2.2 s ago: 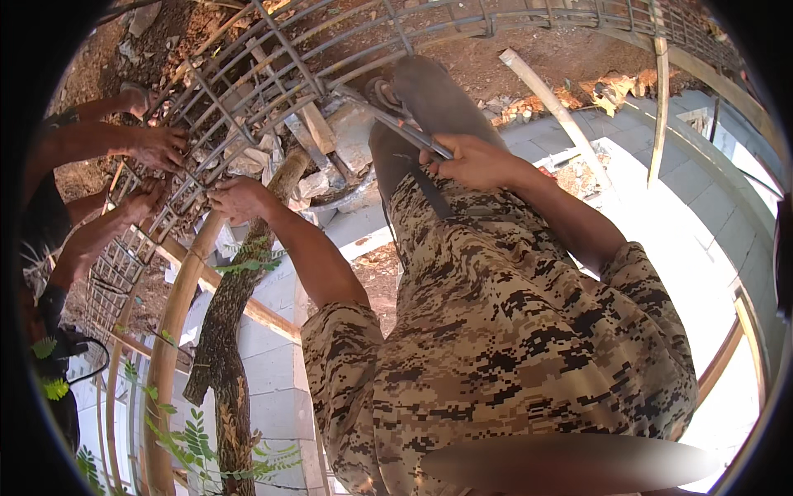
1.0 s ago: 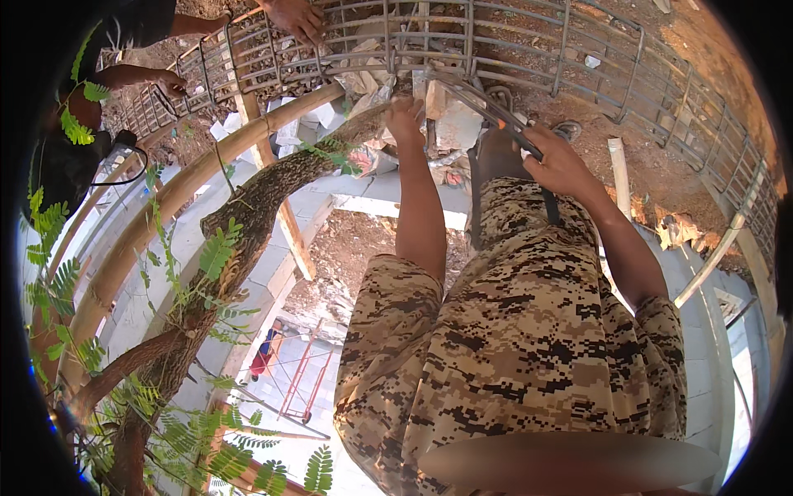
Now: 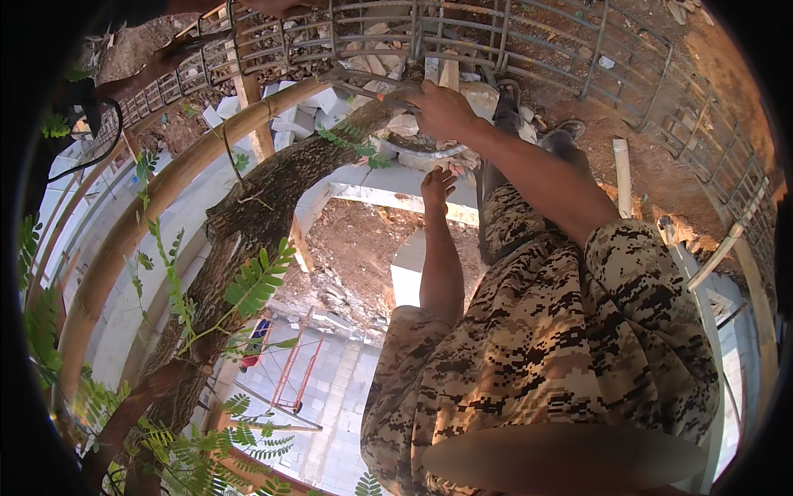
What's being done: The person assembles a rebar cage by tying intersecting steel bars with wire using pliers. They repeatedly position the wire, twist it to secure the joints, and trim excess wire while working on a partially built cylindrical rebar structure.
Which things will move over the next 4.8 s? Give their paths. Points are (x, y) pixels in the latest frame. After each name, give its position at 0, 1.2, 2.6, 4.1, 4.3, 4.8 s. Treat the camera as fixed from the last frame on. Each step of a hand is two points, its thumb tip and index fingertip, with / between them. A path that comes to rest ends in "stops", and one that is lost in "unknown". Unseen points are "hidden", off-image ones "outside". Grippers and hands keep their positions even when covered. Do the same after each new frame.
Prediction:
long-handled steel pliers: (374, 87) (688, 128) stops
thin piece of tie wire: hidden hidden (622, 280) (627, 119) (612, 121) (593, 100)
left hand: (436, 168)/(441, 169) (375, 40)/(377, 45) (648, 202)/(675, 187) (642, 100)/(631, 107) (625, 102)/(614, 103) (600, 84)/(597, 78)
right hand: (425, 116)/(413, 99) (592, 16)/(624, 22) (622, 275)/(616, 288) (628, 138)/(626, 117) (613, 140)/(612, 121) (601, 142)/(595, 126)

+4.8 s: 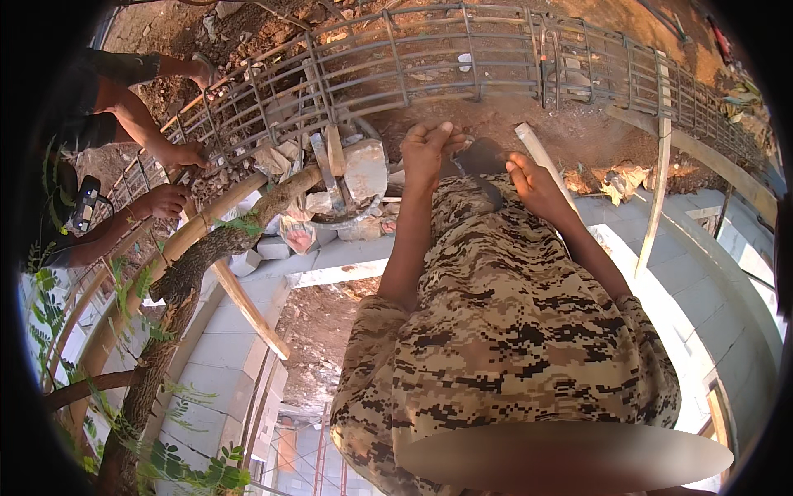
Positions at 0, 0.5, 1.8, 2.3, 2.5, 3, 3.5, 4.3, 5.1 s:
thin piece of tie wire: (463, 141) (444, 131) (330, 135) (325, 143) (320, 133) (312, 140) (310, 128) (306, 136) (318, 134)
left hand: (451, 126)/(452, 123) (423, 117)/(427, 115) (313, 122)/(322, 129) (309, 131)/(315, 139) (309, 132)/(318, 137) (292, 126)/(291, 126) (288, 121)/(286, 122) (289, 143)/(299, 138) (304, 132)/(313, 132)
right hand: (507, 164)/(503, 155) (472, 148)/(461, 135) (347, 142)/(342, 133) (331, 137)/(335, 135) (328, 125)/(331, 120) (325, 143)/(325, 139) (323, 132)/(318, 127) (304, 123)/(316, 135) (310, 118)/(327, 130)

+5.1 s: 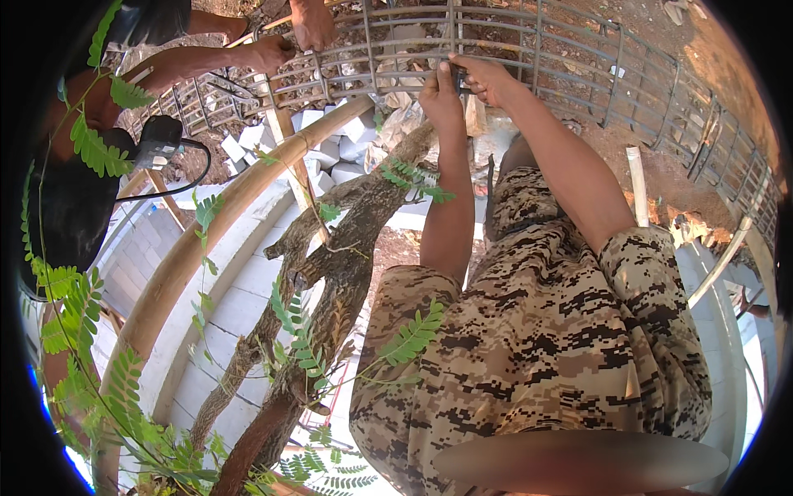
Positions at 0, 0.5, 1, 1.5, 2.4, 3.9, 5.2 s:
thin piece of tie wire: (456, 72) (453, 62) (444, 69) (459, 62) (452, 57) stops
left hand: (443, 65)/(451, 68) (435, 51)/(446, 61) (419, 71)/(433, 75) (447, 58)/(457, 64) (428, 44)/(438, 56) (444, 43)/(438, 46) (445, 36)/(441, 41)
right hand: (450, 53)/(464, 71) (457, 70)/(450, 63) (444, 58)/(465, 75) (462, 56)/(471, 69) (456, 57)/(461, 65) (470, 65)/(447, 52) (469, 71)/(458, 58)

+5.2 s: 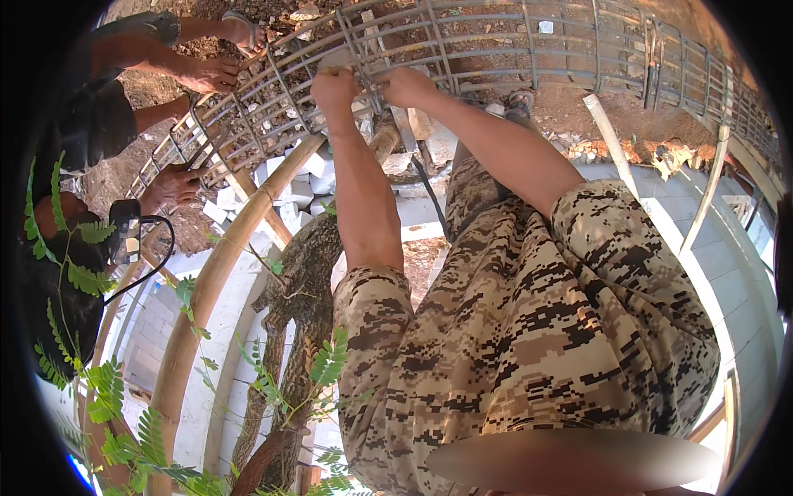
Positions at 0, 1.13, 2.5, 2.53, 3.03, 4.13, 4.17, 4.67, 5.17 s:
long-handled steel pliers: (652, 67) (652, 67) (652, 67) (652, 67) (652, 67) (523, 59) (491, 70) (417, 97) (375, 69)
thin piece of tie wire: (369, 83) (371, 88) (378, 66) (382, 68) (371, 70) (363, 95) (365, 100) (364, 89) (369, 84)
left hand: (352, 68)/(351, 74) (356, 75)/(352, 73) (367, 79)/(365, 81) (363, 81)/(361, 83) (332, 74)/(326, 74) (355, 100)/(363, 116) (355, 106)/(365, 120) (358, 100)/(365, 113) (367, 98)/(375, 109)
right hand: (387, 94)/(373, 84) (380, 101)/(389, 108) (384, 38)/(393, 44) (398, 44)/(406, 51) (404, 87)/(410, 78) (510, 29)/(521, 45) (482, 42)/(496, 55) (398, 71)/(406, 73) (385, 69)/(390, 73)

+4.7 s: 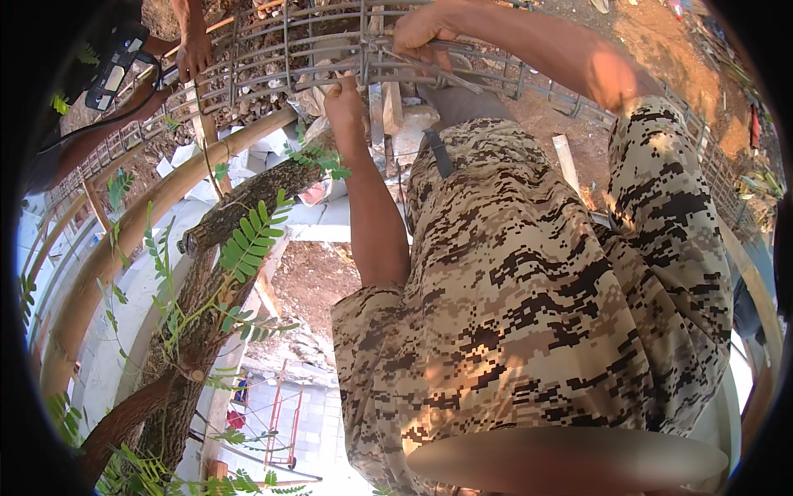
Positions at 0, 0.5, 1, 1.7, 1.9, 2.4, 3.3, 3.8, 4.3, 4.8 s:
long-handled steel pliers: (421, 64) (387, 32) (387, 90) (410, 85) (412, 86) (420, 77) (395, 102) (428, 64) (423, 90) (411, 91)
thin piece of tie wire: (359, 62) (366, 58) (358, 57) (361, 54) (372, 48) (372, 47) (368, 54) stops
left hand: (350, 71)/(353, 86) (359, 71)/(363, 83) (339, 79)/(362, 90) (371, 48)/(386, 54) (374, 50)/(394, 61) (375, 43)/(399, 49) (373, 68)/(388, 66) (396, 40)/(411, 44) (401, 78)/(382, 74) (374, 65)/(399, 63)
right hand: (401, 48)/(408, 53) (389, 44)/(391, 51) (385, 101)/(386, 79) (415, 107)/(445, 89) (420, 111)/(419, 117) (430, 78)/(429, 91) (402, 121)/(404, 135) (445, 83)/(459, 69) (424, 89)/(427, 106) (417, 91)/(422, 105)

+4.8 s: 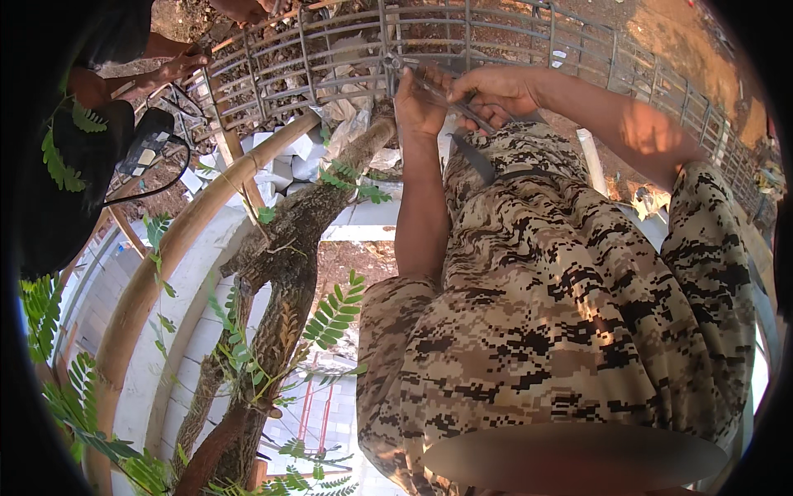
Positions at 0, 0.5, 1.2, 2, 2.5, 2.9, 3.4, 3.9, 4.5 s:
long-handled steel pliers: (444, 97) (420, 95) (431, 67) (419, 84) (427, 78) (401, 87) (429, 103) (417, 85) (413, 48)
left hand: (398, 67)/(423, 64) (386, 81)/(411, 69) (399, 38)/(420, 47) (386, 52)/(424, 63) (387, 45)/(399, 50) (373, 65)/(400, 46) (408, 44)/(430, 58) (394, 50)/(413, 48) (364, 51)/(389, 45)
right hand: (449, 96)/(454, 108) (420, 126)/(440, 146) (449, 99)/(453, 82) (425, 100)/(420, 101) (398, 65)/(425, 81) (409, 59)/(382, 88) (400, 78)/(416, 111) (414, 63)/(413, 100) (426, 34)/(403, 51)

